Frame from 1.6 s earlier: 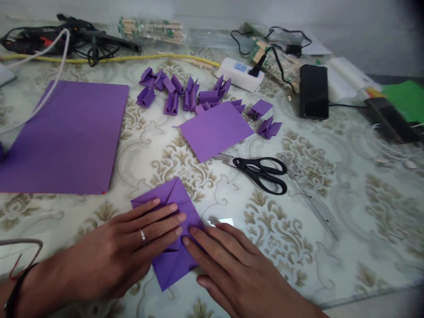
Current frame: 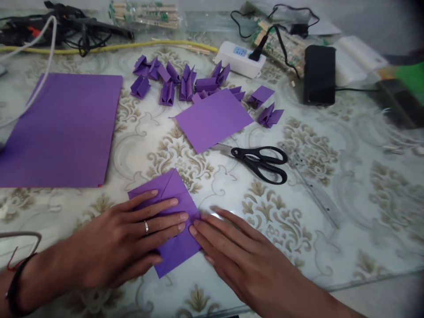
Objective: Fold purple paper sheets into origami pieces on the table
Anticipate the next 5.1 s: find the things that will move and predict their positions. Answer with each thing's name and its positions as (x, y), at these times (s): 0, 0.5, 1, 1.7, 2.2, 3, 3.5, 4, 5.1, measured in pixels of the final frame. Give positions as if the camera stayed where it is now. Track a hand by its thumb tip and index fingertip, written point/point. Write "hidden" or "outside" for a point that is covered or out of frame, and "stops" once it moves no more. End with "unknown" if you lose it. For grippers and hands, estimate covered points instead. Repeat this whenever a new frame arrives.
partly folded purple paper sheet: (168, 220) (168, 218) (160, 224) (163, 217) (162, 215) (166, 209) (166, 209) (165, 212) (165, 215)
left hand: (158, 247)/(187, 227) (159, 243)/(187, 227) (162, 247)/(177, 220) (150, 246)/(174, 217) (147, 238)/(173, 219) (151, 259)/(182, 234) (150, 261)/(181, 235) (152, 270)/(182, 238) (154, 268)/(182, 238)
right hand: (210, 255)/(192, 239) (229, 262)/(211, 247) (208, 283)/(189, 268) (206, 239)/(185, 224) (201, 234)/(184, 222) (202, 254)/(185, 232) (200, 258)/(186, 231) (214, 243)/(202, 229) (196, 233)/(185, 210)

